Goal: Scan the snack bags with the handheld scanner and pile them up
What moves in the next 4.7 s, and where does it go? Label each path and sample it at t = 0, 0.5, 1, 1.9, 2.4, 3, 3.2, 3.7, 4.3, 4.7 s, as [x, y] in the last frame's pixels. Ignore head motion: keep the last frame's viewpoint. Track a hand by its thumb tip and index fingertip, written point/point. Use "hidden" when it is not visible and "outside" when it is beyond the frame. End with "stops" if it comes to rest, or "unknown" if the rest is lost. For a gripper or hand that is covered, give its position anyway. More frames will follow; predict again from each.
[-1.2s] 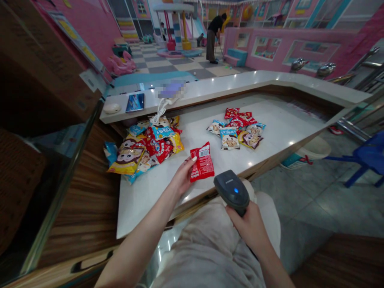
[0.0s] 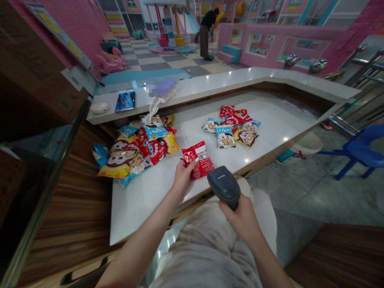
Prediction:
dark gray handheld barcode scanner: [224, 186] [236, 187] [234, 188] [235, 191] [232, 191] [225, 190] [225, 190] [230, 191] [234, 191] [229, 193]
red snack bag: [198, 160] [221, 136] [225, 131] [220, 124] stops
light blue snack bag: [155, 128] [155, 128] [155, 128] [163, 129] [196, 153] [199, 155] [199, 155] [205, 135] [229, 133] [226, 136]
left hand: [197, 160]/[195, 157] [230, 146]/[228, 130] [220, 148]/[220, 130] [163, 140]/[164, 129] [186, 156]/[187, 152] [188, 157]/[189, 155] [188, 157]/[189, 154] [198, 141]/[196, 132] [228, 141]/[232, 131] [184, 157]/[177, 140]
right hand: [222, 201]/[220, 198] [232, 201]/[230, 201] [228, 200]/[229, 205] [229, 204]/[229, 208] [227, 205]/[225, 205] [221, 204]/[221, 206] [221, 205]/[220, 204] [227, 205]/[225, 205] [229, 204]/[228, 205] [224, 207]/[223, 208]

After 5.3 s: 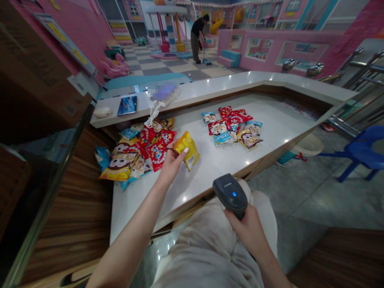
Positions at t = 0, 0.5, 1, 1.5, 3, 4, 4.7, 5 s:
dark gray handheld barcode scanner: [230, 195] [223, 195] [217, 197] [227, 196] [232, 198] [219, 196] [226, 197] [231, 195]
yellow snack bag: [187, 150] [199, 161] [199, 161] [205, 142] [226, 137] stops
red snack bag: [158, 154] [158, 154] [158, 154] [158, 154] [163, 152] [190, 160] [193, 155] [214, 128]
left hand: [188, 150]/[183, 141] [193, 156]/[196, 155] [193, 156]/[196, 154] [204, 144]/[205, 139] [171, 160]/[161, 146] [185, 157]/[188, 156] [185, 151]/[189, 149] [217, 134]/[212, 125]
right hand: [226, 210]/[224, 209] [220, 210]/[219, 208] [216, 213]/[214, 211] [225, 211]/[223, 209] [227, 211]/[226, 213] [217, 211]/[215, 209] [223, 212]/[221, 210] [227, 210]/[225, 208]

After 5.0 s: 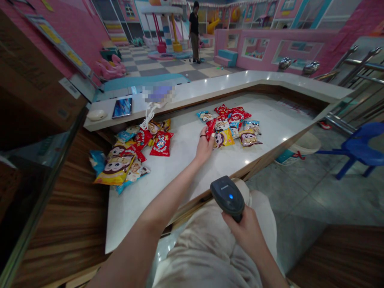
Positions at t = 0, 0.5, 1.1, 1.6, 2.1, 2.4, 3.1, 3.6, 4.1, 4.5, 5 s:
dark gray handheld barcode scanner: [228, 197] [230, 197] [228, 198] [224, 197] [222, 193] [222, 194] [232, 198] [232, 198] [221, 201] stops
red snack bag: [161, 144] [161, 144] [169, 145] [190, 161] [193, 162] [194, 163] [214, 129] [222, 128] [219, 128] stops
yellow snack bag: [115, 166] [115, 166] [115, 166] [115, 166] [115, 166] [115, 166] [115, 166] [115, 166] [119, 167] [142, 167] [165, 160]
light blue snack bag: [133, 174] [133, 174] [133, 174] [133, 174] [133, 174] [133, 174] [133, 174] [133, 174] [136, 173] [154, 177] [165, 177]
light blue snack bag: [97, 161] [97, 161] [97, 161] [97, 161] [97, 161] [97, 161] [97, 161] [97, 161] [95, 163] [124, 173] [124, 173]
left hand: [213, 135]/[209, 126] [214, 139]/[207, 127] [175, 151]/[169, 137] [185, 158]/[187, 156] [192, 163]/[192, 158] [192, 164]/[193, 159] [212, 134]/[215, 120] [223, 147]/[223, 131] [136, 171]/[114, 161] [155, 173]/[140, 160] [169, 166]/[167, 154]
right hand: [225, 212]/[223, 211] [226, 211]/[225, 211] [225, 213]/[223, 213] [220, 212]/[219, 211] [219, 208]/[217, 207] [219, 209]/[218, 209] [229, 212]/[227, 213] [227, 212]/[226, 212] [217, 216]/[216, 218] stops

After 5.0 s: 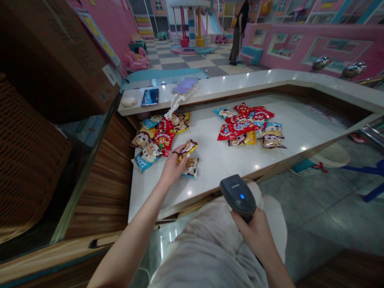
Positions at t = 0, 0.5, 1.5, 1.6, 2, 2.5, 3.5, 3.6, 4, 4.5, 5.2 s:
dark gray handheld barcode scanner: [238, 197] [238, 193] [241, 191] [242, 190] [252, 192] [253, 192] [242, 192] [241, 192] [235, 188] [236, 189] [245, 192]
yellow snack bag: [187, 149] [212, 158] [216, 159] [216, 159] [237, 142] [247, 136] [245, 140] stops
light blue snack bag: [189, 167] [189, 167] [189, 167] [189, 167] [189, 167] [189, 167] [205, 155] [207, 156] [209, 157] [208, 157] [239, 130]
left hand: [188, 156]/[187, 144] [204, 155]/[212, 155] [212, 161]/[214, 158] [210, 160]/[213, 157] [234, 152]/[237, 140] [250, 155]/[252, 138] [196, 149]/[206, 150] [198, 149]/[208, 151] [205, 154]/[210, 153] [205, 155]/[210, 154] [251, 141]/[243, 125]
right hand: [234, 210]/[232, 212] [233, 207]/[231, 206] [236, 204]/[234, 203] [237, 205]/[235, 202] [248, 206]/[246, 207] [247, 204]/[246, 206] [237, 205]/[235, 205] [237, 205]/[235, 204] [231, 203]/[229, 202] [233, 205]/[230, 202] [240, 204]/[238, 205]

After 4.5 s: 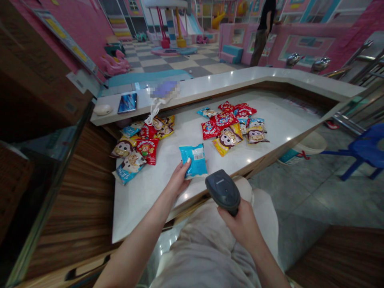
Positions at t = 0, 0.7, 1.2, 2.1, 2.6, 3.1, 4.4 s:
dark gray handheld barcode scanner: [223, 190] [232, 192] [222, 193] [225, 192] [220, 191] [226, 193] [229, 192]
light blue snack bag: [194, 161] [223, 130] [214, 135] stops
light blue snack bag: [130, 167] [130, 167] [134, 164] [189, 161] [192, 163] [194, 161] [223, 122]
red snack bag: [148, 150] [148, 150] [148, 150] [148, 150] [148, 150] [148, 150] [156, 148]
left hand: [191, 159]/[196, 157] [235, 140]/[227, 124] [149, 166]/[130, 153] [178, 153]/[194, 153] [193, 165]/[196, 159] [190, 158]/[196, 156] [166, 154]/[157, 144]
right hand: [221, 207]/[218, 204] [227, 205]/[226, 207] [218, 208]/[216, 209] [221, 207]/[220, 206] [218, 207]/[216, 205] [222, 206]/[220, 205] [225, 206]/[223, 204]

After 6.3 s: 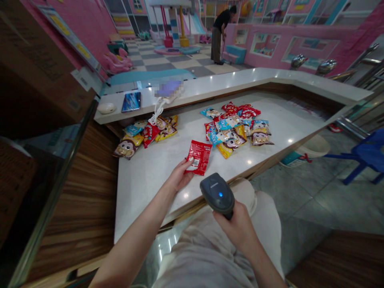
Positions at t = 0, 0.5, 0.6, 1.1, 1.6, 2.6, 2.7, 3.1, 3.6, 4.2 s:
dark gray handheld barcode scanner: [218, 194] [217, 194] [217, 194] [226, 196] [236, 193] [229, 193] [228, 193] [227, 195] [232, 196] [228, 195]
red snack bag: [199, 158] [199, 158] [199, 158] [198, 144] [222, 131] [212, 146] stops
red snack bag: [151, 134] [151, 134] [151, 134] [151, 134] [151, 134] [151, 136] [153, 136] [159, 154] [160, 152] [188, 155]
light blue snack bag: [134, 129] [134, 129] [134, 129] [134, 129] [134, 129] [143, 138] [143, 139] [146, 142] [147, 145] [147, 145]
yellow snack bag: [167, 132] [167, 132] [167, 132] [167, 132] [167, 132] [167, 132] [167, 131] [173, 142] [171, 146] [171, 146]
left hand: [194, 159]/[197, 156] [196, 164]/[199, 157] [192, 160]/[199, 159] [193, 143]/[199, 138] [235, 147]/[230, 127] [151, 123]/[150, 122] [154, 124]/[153, 125] [162, 141]/[164, 136] [169, 162]/[162, 144] [177, 147]/[185, 147]
right hand: [217, 211]/[214, 209] [216, 211]/[214, 211] [216, 211]/[214, 211] [224, 212]/[221, 209] [233, 207]/[231, 208] [225, 207]/[224, 208] [224, 207]/[223, 208] [223, 209]/[221, 207] [227, 210]/[224, 209] [226, 211]/[223, 210]

